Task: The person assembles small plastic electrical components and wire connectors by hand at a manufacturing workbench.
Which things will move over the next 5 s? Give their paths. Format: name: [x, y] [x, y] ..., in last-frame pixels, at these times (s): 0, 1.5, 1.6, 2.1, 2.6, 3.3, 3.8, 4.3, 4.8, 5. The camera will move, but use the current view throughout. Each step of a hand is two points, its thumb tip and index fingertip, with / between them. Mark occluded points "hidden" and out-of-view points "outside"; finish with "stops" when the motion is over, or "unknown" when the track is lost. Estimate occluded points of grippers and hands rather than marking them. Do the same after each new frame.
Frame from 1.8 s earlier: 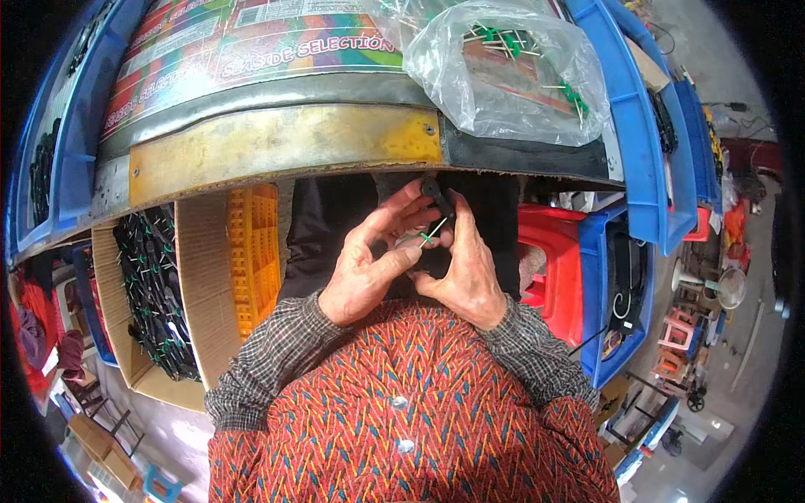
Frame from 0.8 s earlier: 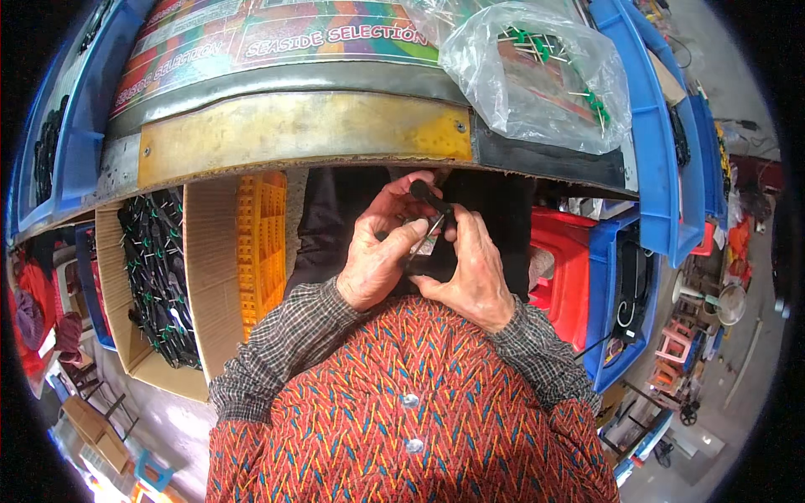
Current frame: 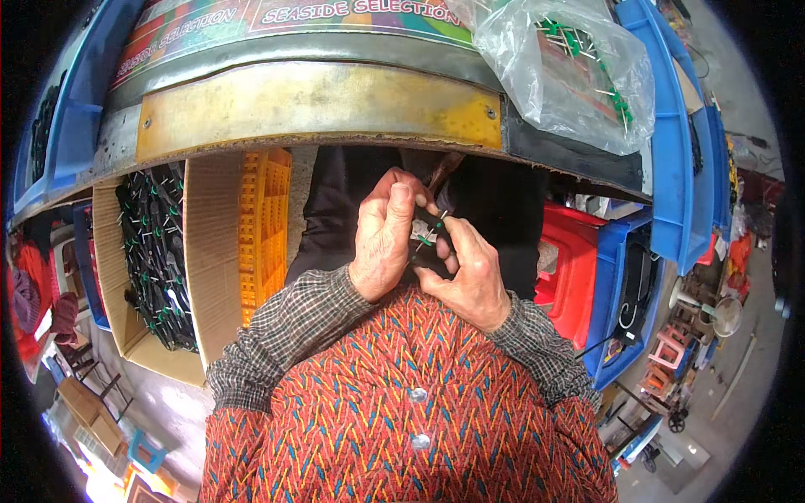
black plastic two-legged assembly with green-wheeled screw: [428, 236] [429, 216] [429, 216] [428, 218] [418, 219] [414, 220] stops
left hand: [398, 184]/[423, 203] [420, 220]/[426, 204] [423, 225]/[428, 205] [419, 219]/[427, 207] [413, 205]/[415, 200] [409, 202]/[413, 197] [405, 201]/[412, 198] [398, 250]/[403, 214] stops
right hand: [424, 265]/[439, 221] [444, 238]/[437, 247] [444, 238]/[437, 245] [438, 242]/[429, 246] [430, 246]/[421, 247] [429, 246]/[418, 245] [423, 246]/[416, 242] [425, 241]/[416, 235] stops

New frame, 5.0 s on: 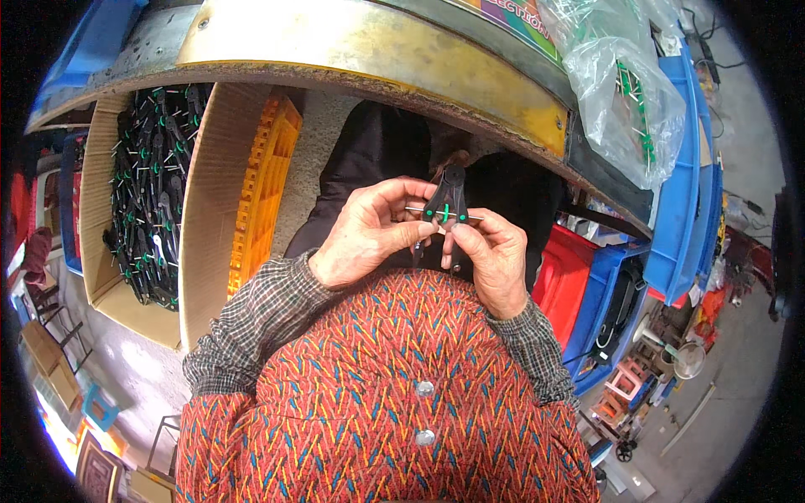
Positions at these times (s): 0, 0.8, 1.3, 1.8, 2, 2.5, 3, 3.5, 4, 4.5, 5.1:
black plastic two-legged assembly with green-wheeled screw: [448, 201] [455, 205] [466, 200] [474, 195] [472, 192] [472, 190] [474, 187] [477, 187] [481, 191] [480, 195] [481, 199]
left hand: [431, 231]/[439, 197] [434, 229]/[435, 201] [439, 216]/[441, 199] [446, 212]/[449, 197] [446, 211]/[448, 196] [445, 209]/[445, 190] [450, 209]/[449, 189] [459, 206]/[453, 186] [463, 208]/[459, 193] [461, 212]/[454, 198] [459, 217]/[452, 204]
right hand: [456, 229]/[445, 218] [444, 228]/[443, 211] [450, 216]/[450, 206] [460, 205]/[459, 205] [455, 208]/[458, 206] [463, 197]/[461, 201] [457, 202]/[465, 209] [464, 205]/[468, 201] [467, 203]/[470, 201] [465, 213]/[471, 201] [463, 222]/[472, 205]

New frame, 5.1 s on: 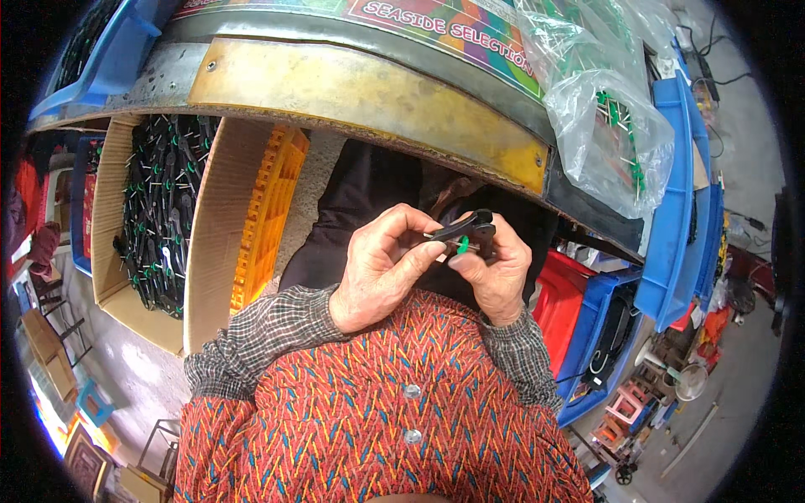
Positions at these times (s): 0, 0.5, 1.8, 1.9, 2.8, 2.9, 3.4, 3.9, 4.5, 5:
black plastic two-legged assembly with green-wheeled screw: [464, 231] [466, 234] [473, 237] [477, 241] [476, 249] stops
right hand: [446, 252]/[457, 236] [452, 250]/[460, 241] [460, 255]/[465, 239] [463, 258]/[468, 239] [469, 275]/[468, 245] [464, 270]/[469, 241] [468, 272]/[467, 246] [465, 266]/[467, 241] stops

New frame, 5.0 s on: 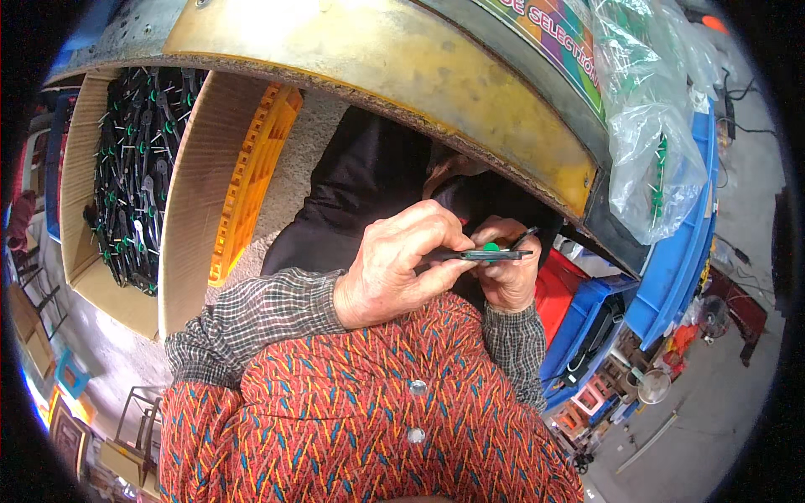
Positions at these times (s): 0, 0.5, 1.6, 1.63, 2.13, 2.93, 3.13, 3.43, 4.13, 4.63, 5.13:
black plastic two-legged assembly with green-wheeled screw: [492, 253] [493, 253] [474, 252] [472, 251] [477, 246] [469, 247] [466, 248] [465, 248] [472, 254] [470, 260] [483, 270]
left hand: [464, 263]/[460, 245] [463, 264]/[459, 245] [460, 264]/[468, 231] [461, 264]/[470, 231] [464, 252]/[465, 235] [465, 258]/[468, 246] [461, 258]/[465, 245] [459, 262]/[465, 244] [455, 266]/[462, 254] [458, 271]/[461, 257] [465, 277]/[469, 265]
right hand: [482, 270]/[481, 245] [481, 274]/[480, 246] [466, 259]/[469, 239] [462, 259]/[467, 239] [450, 260]/[457, 244] [466, 256]/[486, 220] [480, 257]/[483, 238] [480, 264]/[488, 242] [491, 268]/[502, 232] [490, 272]/[496, 258] [510, 287]/[513, 271]

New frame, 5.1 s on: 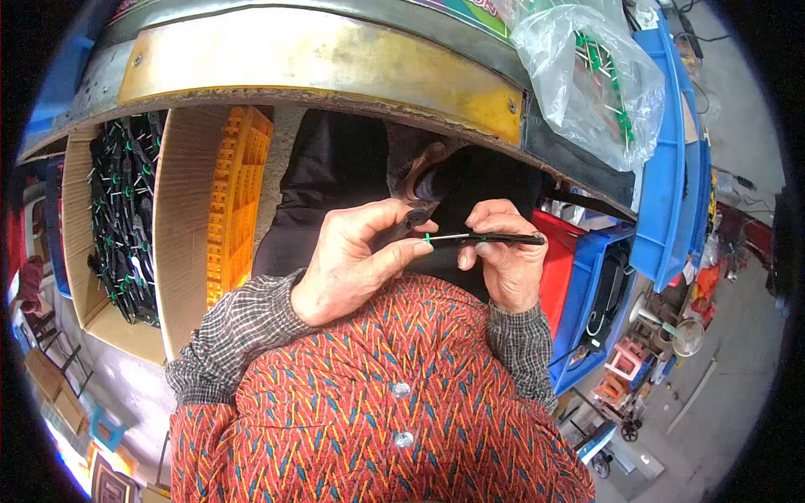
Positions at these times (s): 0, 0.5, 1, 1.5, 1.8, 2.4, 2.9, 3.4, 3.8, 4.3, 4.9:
left hand: [423, 245]/[425, 232] [436, 251]/[436, 236] [438, 244]/[438, 232] [441, 241]/[437, 230] [439, 241]/[436, 230] [432, 240]/[431, 225] [418, 254]/[431, 236] [419, 248]/[423, 228] [410, 257]/[425, 241] [399, 275]/[424, 258] [406, 260]/[429, 248]
right hand: [478, 248]/[478, 230] [477, 250]/[479, 234] [475, 247]/[479, 231] [469, 247]/[477, 229] [466, 245]/[474, 228] [460, 241]/[467, 227] [456, 246]/[457, 235] [457, 244]/[454, 233] [451, 246]/[450, 242] [444, 253]/[437, 243] [457, 232]/[446, 241]

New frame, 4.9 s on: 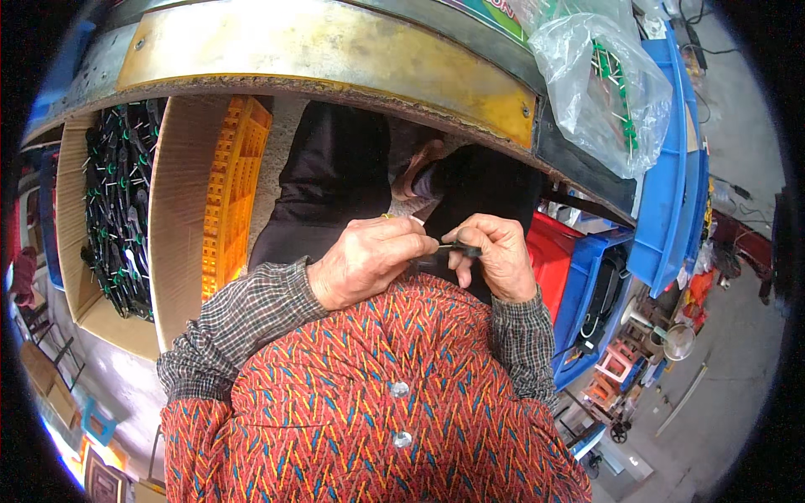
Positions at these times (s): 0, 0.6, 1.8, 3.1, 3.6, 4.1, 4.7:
black plastic two-legged assembly with green-wheeled screw: [449, 248] [439, 231] [429, 210] [423, 206] [417, 209] [414, 208] [409, 200]
left hand: [409, 258]/[433, 248] [421, 243]/[429, 224] [414, 203]/[432, 184] [414, 169]/[431, 156] [392, 151]/[427, 173] [371, 142]/[417, 162] [399, 190]/[404, 182]
right hand: [460, 232]/[448, 240] [462, 234]/[454, 231] [453, 209]/[453, 202] [395, 249]/[455, 166] [395, 250]/[443, 172] [403, 234]/[446, 169] [422, 227]/[417, 222]

